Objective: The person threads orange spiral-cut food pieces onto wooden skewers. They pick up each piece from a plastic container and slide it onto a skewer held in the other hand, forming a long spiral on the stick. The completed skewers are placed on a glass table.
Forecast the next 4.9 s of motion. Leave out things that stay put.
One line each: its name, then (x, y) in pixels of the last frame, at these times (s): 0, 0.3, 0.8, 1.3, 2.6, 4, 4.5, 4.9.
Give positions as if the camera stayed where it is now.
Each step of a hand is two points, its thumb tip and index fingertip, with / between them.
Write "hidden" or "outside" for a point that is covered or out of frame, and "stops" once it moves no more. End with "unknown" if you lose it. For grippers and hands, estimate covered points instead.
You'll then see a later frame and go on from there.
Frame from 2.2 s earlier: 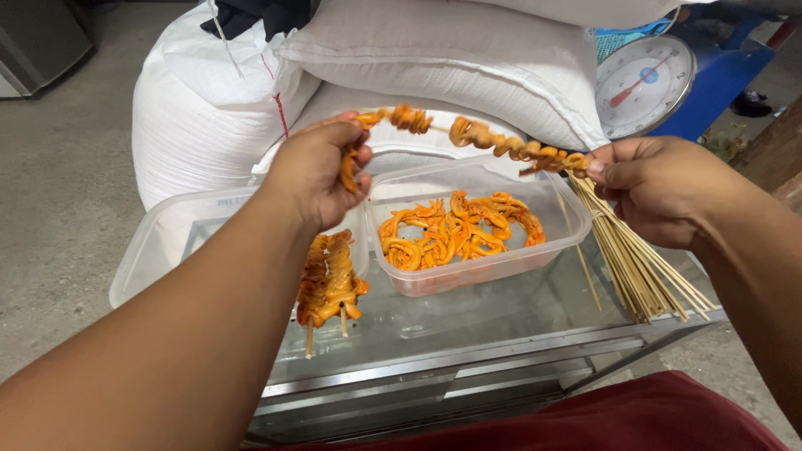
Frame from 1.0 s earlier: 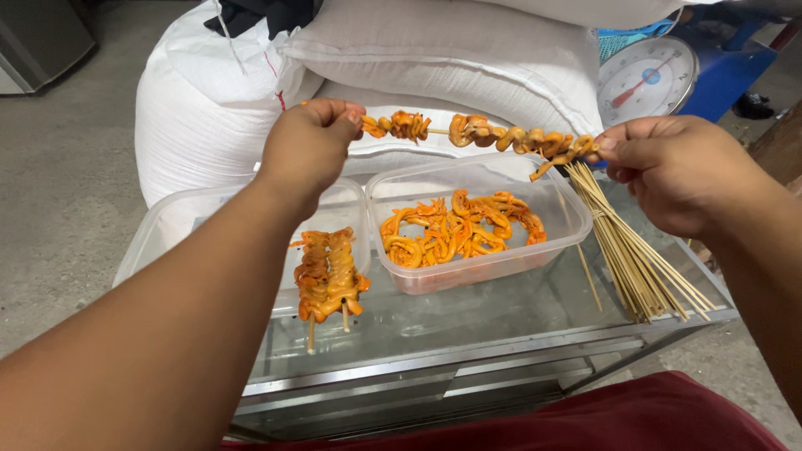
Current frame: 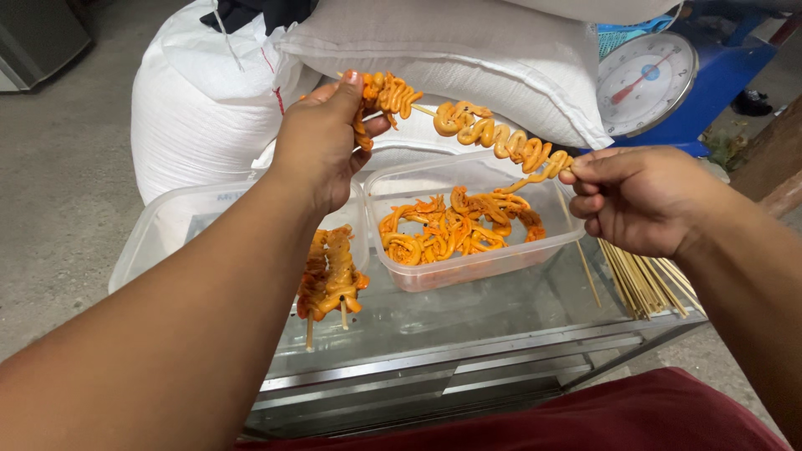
wooden skewer with orange spiral food: (461, 121) (454, 123) (475, 103) (465, 111) (475, 111) (456, 133) (435, 145) (421, 172)
left hand: (355, 71)/(375, 88) (368, 70)/(372, 83) (346, 81)/(369, 85) (340, 90)/(341, 93) (345, 84)/(355, 84) (352, 81)/(366, 87) (343, 88)/(356, 94) (341, 125)/(349, 125)
right hand: (578, 161)/(574, 177) (569, 170)/(563, 183) (582, 162)/(576, 175) (587, 158)/(580, 159) (613, 133)/(605, 138) (565, 175)/(559, 187) (542, 204)/(537, 206) (519, 221)/(518, 207)

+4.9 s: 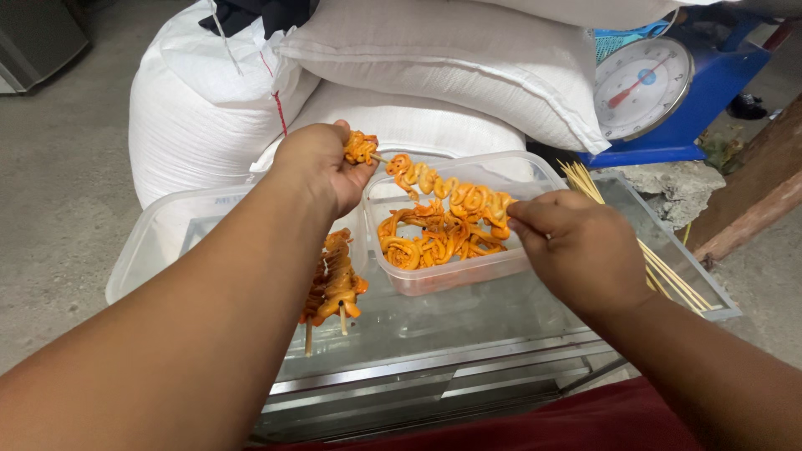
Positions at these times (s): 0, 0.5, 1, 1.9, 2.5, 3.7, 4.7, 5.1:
wooden skewer with orange spiral food: (419, 175) (411, 169) (406, 167) (411, 162) (405, 154) (416, 140) (406, 149) (402, 151)
left hand: (339, 129)/(347, 128) (334, 106)/(342, 104) (327, 117)/(335, 114) (338, 100)/(344, 100) (365, 114)/(342, 94) (310, 91)/(330, 93) (363, 121)/(282, 117) (380, 130)/(283, 127)
right hand: (516, 224)/(515, 210) (509, 222)/(499, 196) (506, 227)/(501, 227) (505, 223)/(499, 234) (501, 217)/(492, 226) (515, 208)/(507, 226) (520, 205)/(507, 212) (512, 203)/(500, 209)

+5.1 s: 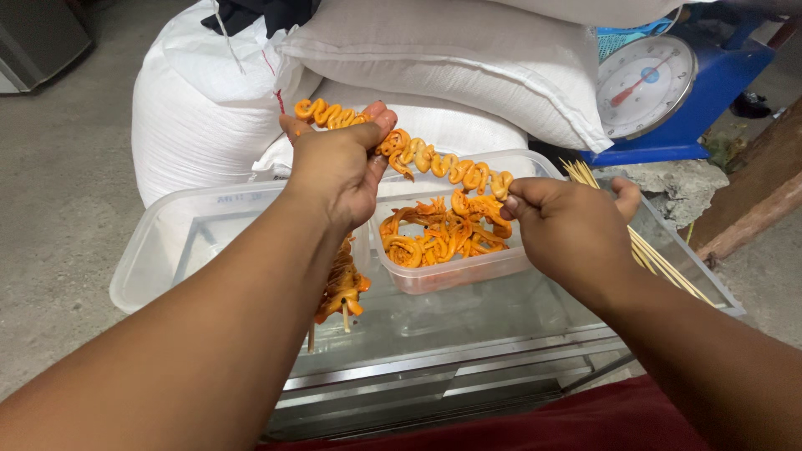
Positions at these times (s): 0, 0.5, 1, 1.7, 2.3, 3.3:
wooden skewer with orange spiral food: (403, 149) (411, 127) (408, 122) (411, 125) (409, 129) (409, 117)
left hand: (381, 127)/(284, 125) (382, 138)/(395, 122) (404, 117)/(397, 118) (397, 102)/(398, 106) (386, 98)/(379, 94) (435, 118)/(394, 107)
right hand: (514, 201)/(502, 207) (505, 199)/(497, 206) (498, 200)/(492, 208) (500, 208)/(494, 214) (505, 210)/(496, 215) (502, 197)/(493, 203)

